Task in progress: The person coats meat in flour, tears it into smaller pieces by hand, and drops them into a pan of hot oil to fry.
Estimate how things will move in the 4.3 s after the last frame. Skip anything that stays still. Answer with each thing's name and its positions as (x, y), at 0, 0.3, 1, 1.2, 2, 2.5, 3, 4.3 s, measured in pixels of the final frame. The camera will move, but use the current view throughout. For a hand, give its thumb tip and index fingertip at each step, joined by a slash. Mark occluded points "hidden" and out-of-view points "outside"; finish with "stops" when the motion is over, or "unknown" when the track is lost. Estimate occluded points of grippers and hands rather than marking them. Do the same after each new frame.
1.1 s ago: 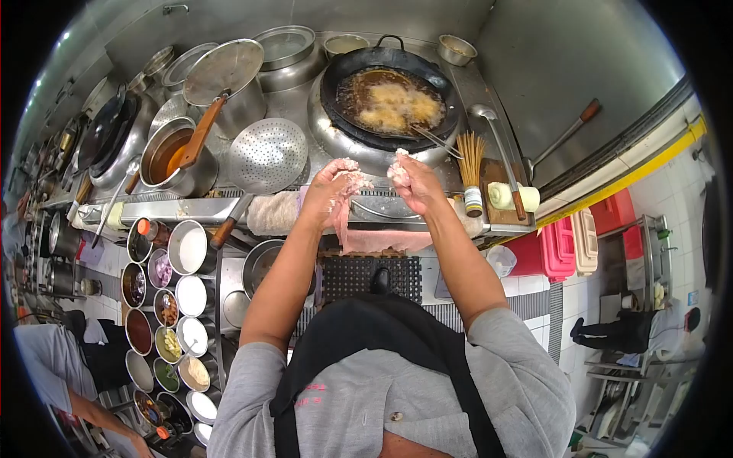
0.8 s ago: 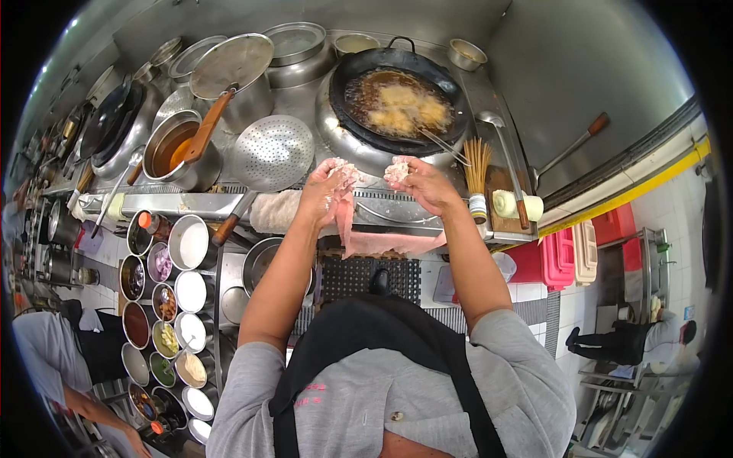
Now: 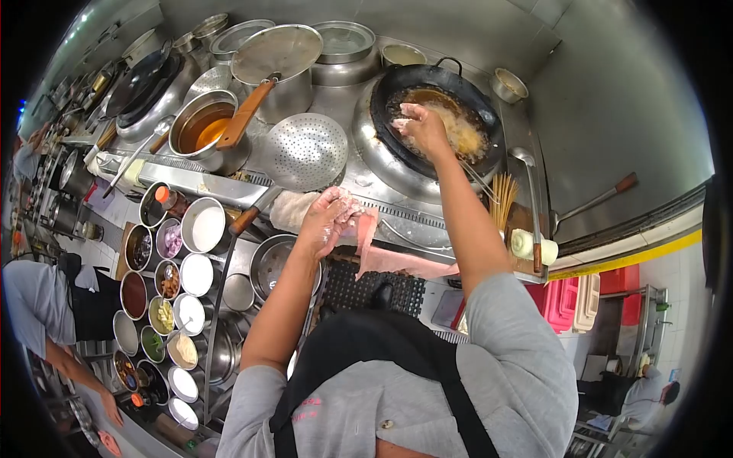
clump of flour-coated meat: (346, 207) (368, 200) (422, 224) (442, 233) (462, 243) (450, 248) (403, 229) hidden
small flour-coated meat piece: hidden hidden hidden hidden (514, 252) (523, 243) (497, 167) hidden
left hand: (346, 199)/(346, 196) (372, 195)/(369, 190) (423, 225)/(426, 217) (443, 232)/(449, 225) (464, 250)/(468, 235) (451, 244)/(453, 238) (404, 231)/(402, 223) (464, 207)/(454, 182)
right hand: (399, 123)/(399, 111) (373, 214)/(370, 193) (444, 232)/(442, 224) (453, 245)/(455, 231) (514, 266)/(513, 244) (527, 249)/(523, 237) (497, 170)/(496, 163) (549, 345)/(548, 340)

